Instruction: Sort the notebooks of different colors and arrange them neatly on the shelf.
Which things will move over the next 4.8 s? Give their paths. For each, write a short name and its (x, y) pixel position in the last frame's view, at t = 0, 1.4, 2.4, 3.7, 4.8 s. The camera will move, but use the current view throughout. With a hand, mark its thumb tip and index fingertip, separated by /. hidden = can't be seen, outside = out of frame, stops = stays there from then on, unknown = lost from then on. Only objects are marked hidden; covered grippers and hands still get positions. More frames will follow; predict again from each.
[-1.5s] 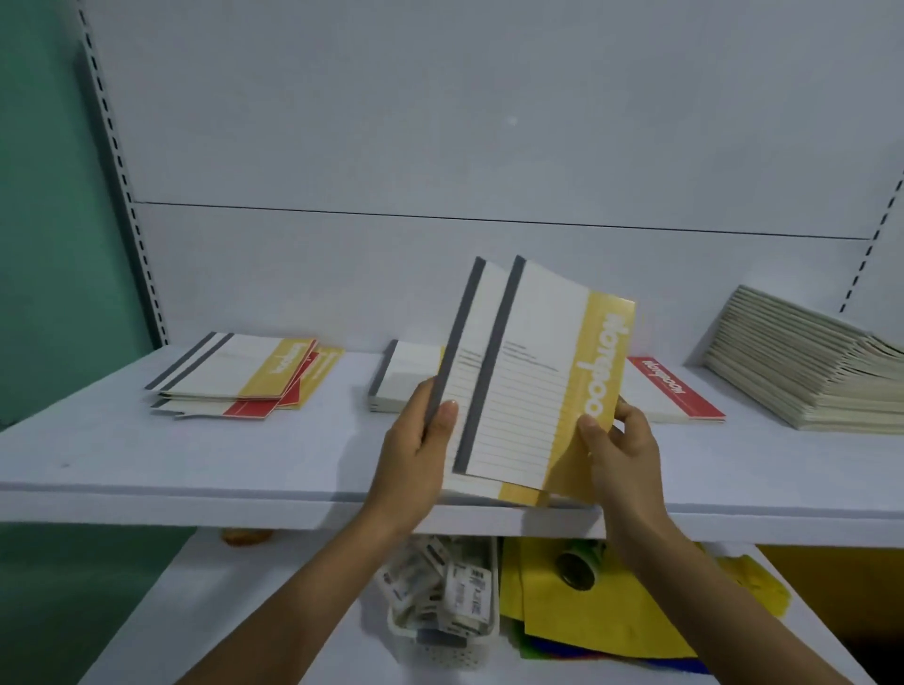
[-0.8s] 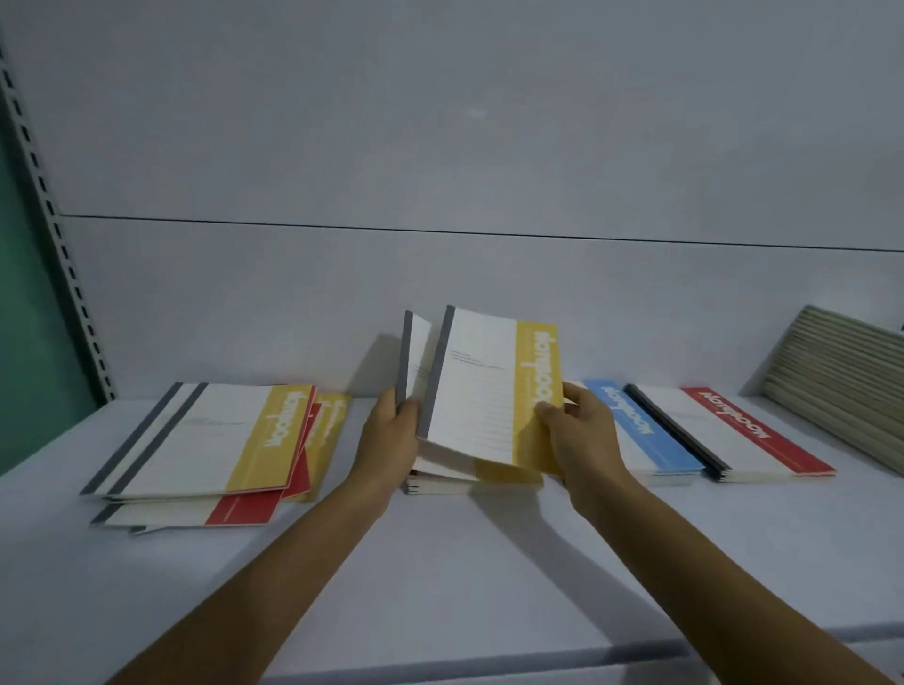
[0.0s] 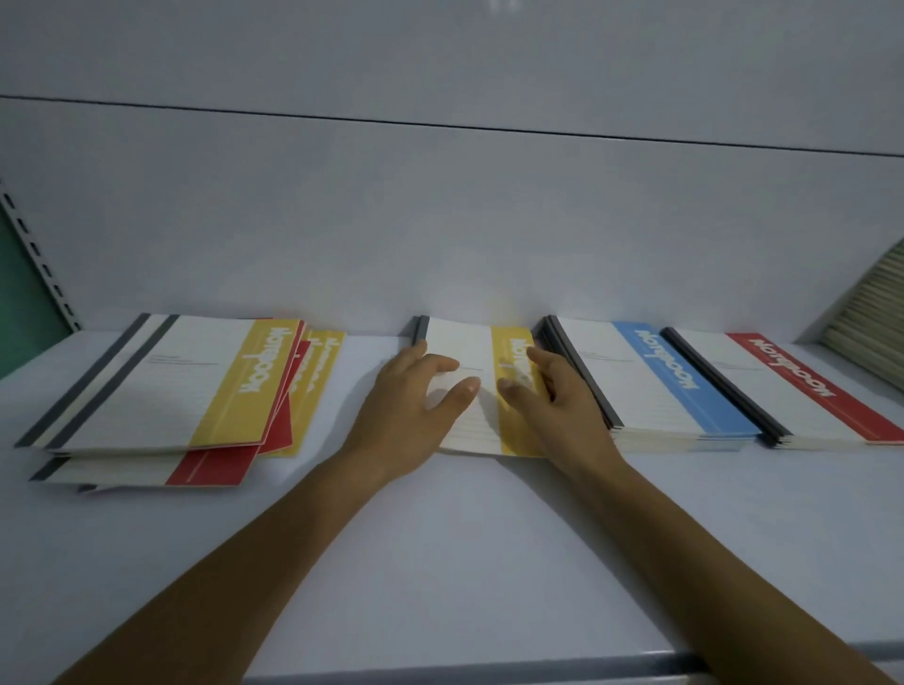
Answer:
yellow-striped notebook: (184, 381) (184, 381) (170, 373) (104, 422) (248, 373)
left hand: (480, 375)/(457, 358) (465, 505)/(451, 448) outside/(27, 450) outside (35, 468)/(41, 438)
right hand: (501, 374)/(526, 339) (516, 533)/(517, 455) (77, 413)/(145, 359) outside (235, 519)/(235, 476)

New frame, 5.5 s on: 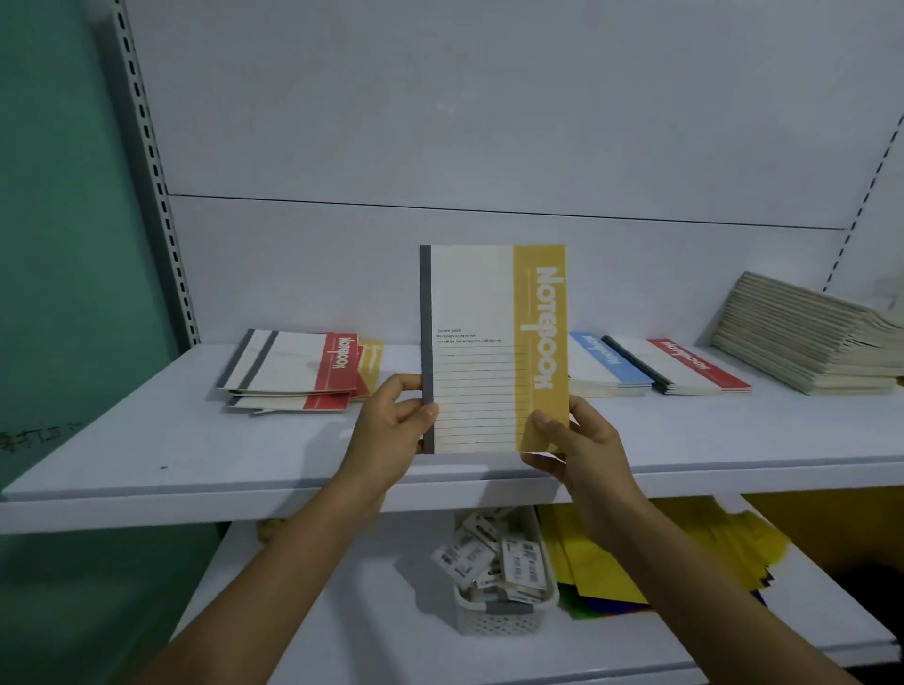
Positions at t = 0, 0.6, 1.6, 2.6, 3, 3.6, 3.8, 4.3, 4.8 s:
yellow-striped notebook: (494, 349) (443, 358) (200, 356) (628, 290) (618, 284) (608, 304) (615, 307) (623, 321) (559, 316)
red-striped notebook: (301, 362) (301, 362) (368, 316) (683, 335) (738, 312) (674, 363) (666, 365) (662, 364) (655, 356)
left hand: (434, 401)/(438, 384) (416, 387)/(413, 360) (176, 391)/(158, 369) (629, 327)/(615, 312) (593, 297)/(592, 288) (589, 310)/(583, 305) (599, 313)/(591, 305) (604, 327)/(598, 320) (540, 323)/(529, 318)
right hand: (540, 408)/(534, 392) (499, 387)/(489, 383) (398, 317)/(391, 306) (767, 360)/(754, 361) (793, 328)/(787, 329) (715, 357)/(716, 367) (714, 361)/(710, 358) (713, 355)/(715, 350) (603, 327)/(596, 310)

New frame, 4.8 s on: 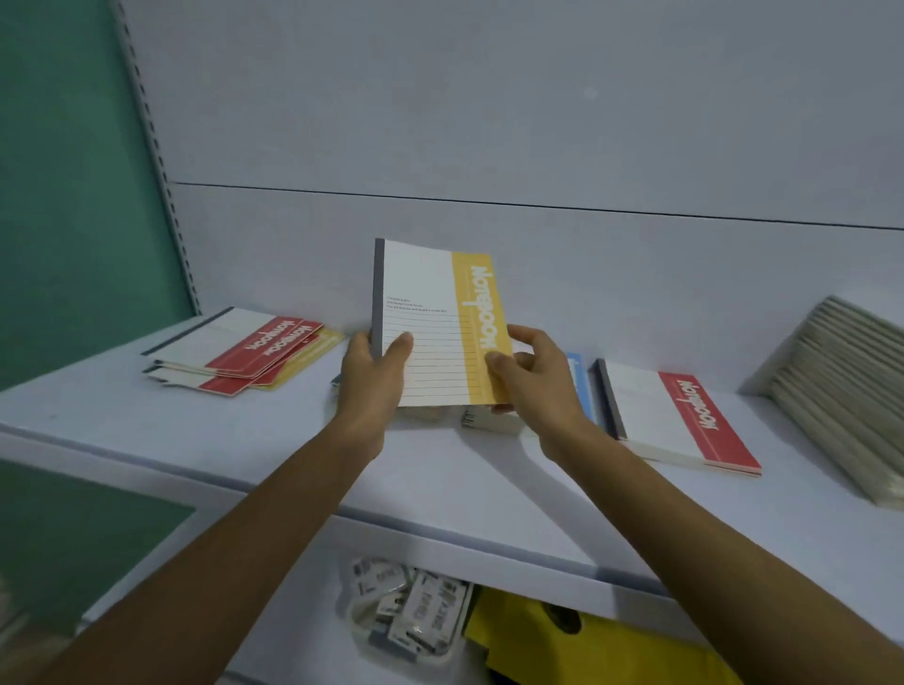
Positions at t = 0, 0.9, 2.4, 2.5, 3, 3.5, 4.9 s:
yellow-striped notebook: (439, 328) (400, 363) stops
red-striped notebook: (223, 340) (223, 340) (223, 340) (223, 340) (221, 345) (199, 358) (177, 318)
red-striped notebook: hidden hidden hidden hidden hidden (153, 331) (181, 345)
left hand: (406, 333)/(401, 326) (379, 360)/(376, 330) (180, 358)/(189, 366) (150, 361)/(164, 364) (104, 349)/(123, 356) (107, 330)/(135, 353) (70, 332)/(85, 323)
right hand: (494, 348)/(504, 326) (428, 378)/(424, 365) (234, 366)/(238, 354) (209, 368)/(215, 356) (164, 375)/(207, 372) (127, 396)/(137, 370) (155, 384)/(182, 356)

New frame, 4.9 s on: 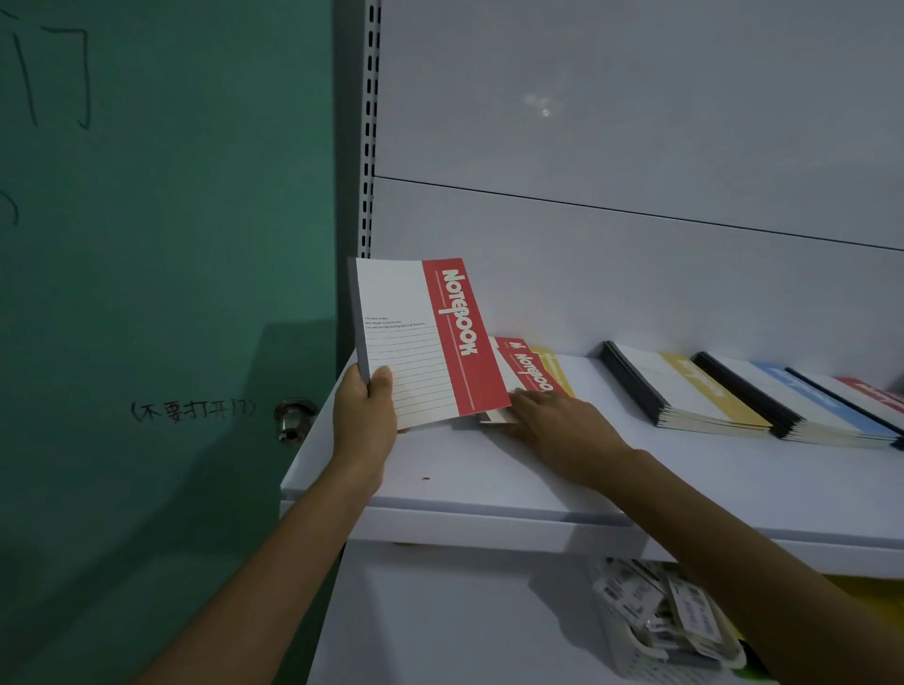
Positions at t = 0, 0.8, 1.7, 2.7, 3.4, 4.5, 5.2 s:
red-striped notebook: (424, 340) (512, 347) outside outside outside hidden hidden
red-striped notebook: (511, 376) (537, 353) outside outside outside (866, 409) (855, 407)
left hand: (380, 366)/(387, 353) (495, 353)/(506, 340) outside outside outside outside/(884, 437) outside/(889, 418)
right hand: (500, 423)/(495, 388) (524, 434)/(526, 376) outside outside outside outside outside

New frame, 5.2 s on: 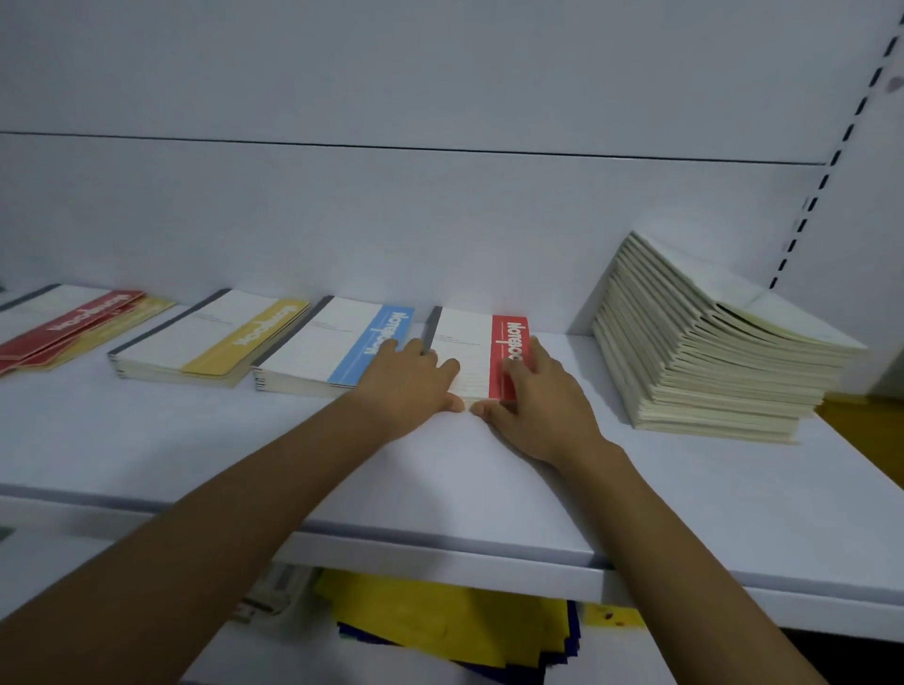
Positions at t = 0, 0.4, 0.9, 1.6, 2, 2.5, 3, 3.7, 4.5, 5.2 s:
red-striped notebook: (479, 353) (449, 343) stops
red-striped notebook: (59, 321) (59, 321) (59, 321) (59, 321) (64, 328) (79, 326) (47, 332) outside outside outside
left hand: (455, 393)/(445, 364) (448, 366)/(437, 329) outside outside outside outside outside outside outside outside
right hand: (474, 399)/(498, 358) (450, 382)/(456, 338) (1, 446)/(17, 395) outside outside/(3, 315) outside/(5, 320) outside outside outside outside

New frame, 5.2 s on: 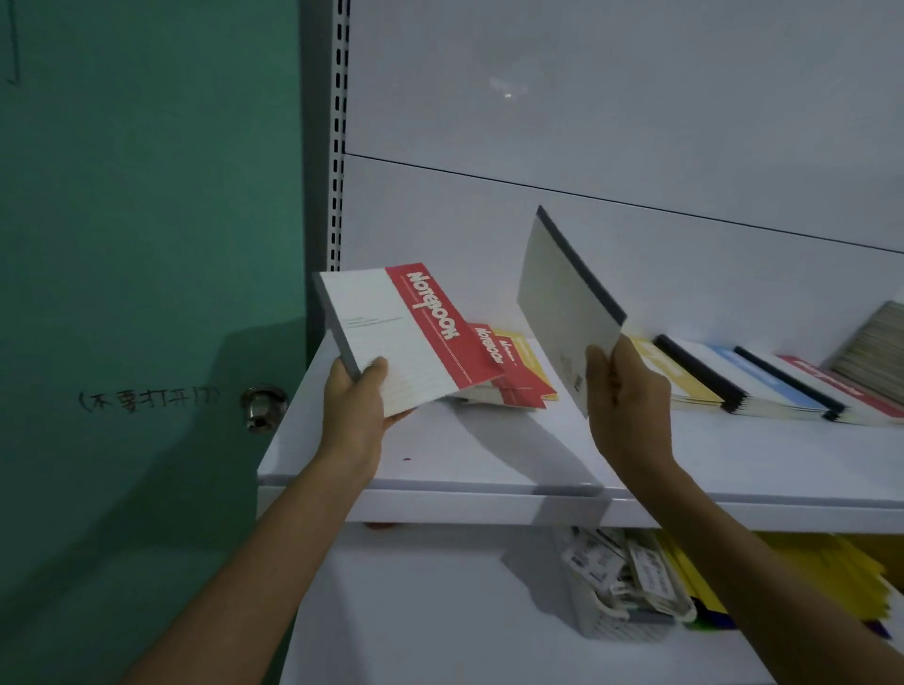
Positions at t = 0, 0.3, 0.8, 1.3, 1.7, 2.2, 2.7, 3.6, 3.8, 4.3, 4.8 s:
red-striped notebook: (407, 336) (471, 343) (788, 366) outside outside outside outside hidden hidden hidden hidden
red-striped notebook: (568, 311) (485, 336) (789, 370) outside outside outside outside (866, 383) (865, 381) (862, 382) outside
left hand: (384, 357)/(375, 333) (431, 329)/(458, 326) (734, 391)/(754, 352) outside outside outside outside/(886, 356) (856, 389)/(817, 362) (865, 396)/(825, 378) (853, 395)/(824, 387) (902, 413)/(870, 393)
right hand: (596, 345)/(587, 363) (474, 413)/(467, 371) (811, 427)/(834, 380) outside outside outside outside (891, 411)/(864, 385) (888, 409)/(866, 384) (878, 416)/(859, 391) outside/(891, 375)

